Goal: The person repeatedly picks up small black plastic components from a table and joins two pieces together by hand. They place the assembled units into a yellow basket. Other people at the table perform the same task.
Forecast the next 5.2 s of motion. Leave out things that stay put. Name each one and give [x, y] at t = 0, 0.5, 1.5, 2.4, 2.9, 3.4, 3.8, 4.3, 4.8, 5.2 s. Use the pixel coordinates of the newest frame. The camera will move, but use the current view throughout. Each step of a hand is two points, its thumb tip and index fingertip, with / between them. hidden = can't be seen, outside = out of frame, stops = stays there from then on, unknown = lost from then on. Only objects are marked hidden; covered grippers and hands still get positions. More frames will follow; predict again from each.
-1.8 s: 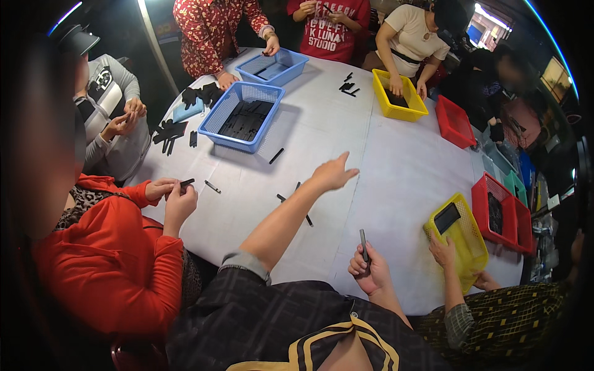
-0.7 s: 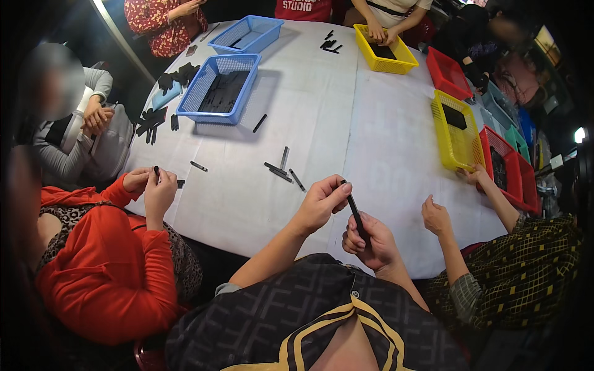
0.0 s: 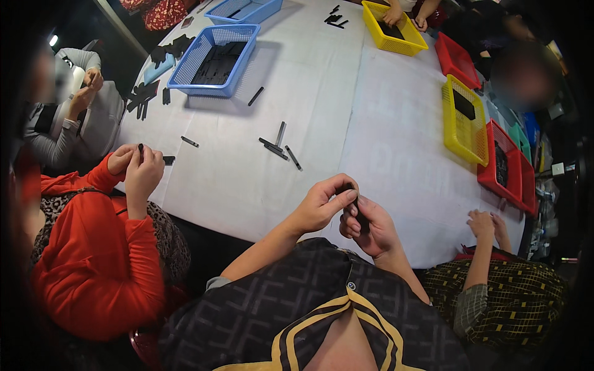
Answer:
slim black plastic stick: [358, 210] [339, 190] [336, 192] [333, 184] [344, 189] [342, 193] [338, 197] [346, 196] [339, 191] [381, 166]
left hand: [354, 194]/[357, 197] [325, 171]/[331, 175] [336, 174]/[332, 192] [337, 176]/[328, 184] [322, 161]/[328, 170] [338, 169]/[336, 185] [338, 173]/[333, 189] [313, 162]/[311, 172] [327, 167]/[324, 174] [258, 109]/[246, 97]
right hand: [361, 195]/[355, 211] [354, 192]/[345, 210] [344, 193]/[341, 209] [343, 189]/[341, 205] [352, 188]/[349, 206] [348, 192]/[345, 210] [343, 189]/[335, 203] [350, 192]/[349, 209] [343, 190]/[339, 203] [380, 167]/[375, 164]

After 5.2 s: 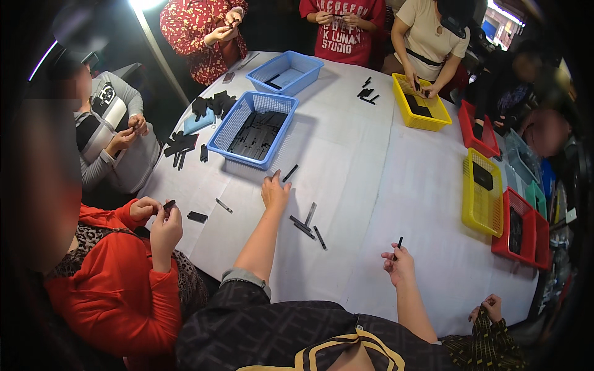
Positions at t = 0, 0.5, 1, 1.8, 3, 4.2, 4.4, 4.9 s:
slim black plastic stick: [398, 247] [396, 144] [418, 195] [451, 231] [461, 245] [456, 262] stops
slim black plastic stick: [290, 173] [291, 178] [292, 178] [292, 178] [292, 178] [368, 285] [374, 282] [366, 289]
left hand: [289, 185]/[278, 172] [289, 185]/[288, 180] [290, 185]/[288, 180] [282, 185]/[282, 179] [281, 185]/[280, 180] [348, 269]/[353, 266] [363, 266]/[370, 259] [367, 257]/[367, 263]
right hand: [397, 248]/[393, 245] [399, 144]/[395, 148] [418, 195]/[414, 200] [445, 233]/[441, 234] [454, 246]/[452, 244] [361, 276]/[351, 287] [371, 281]/[363, 288] [370, 284]/[362, 293]

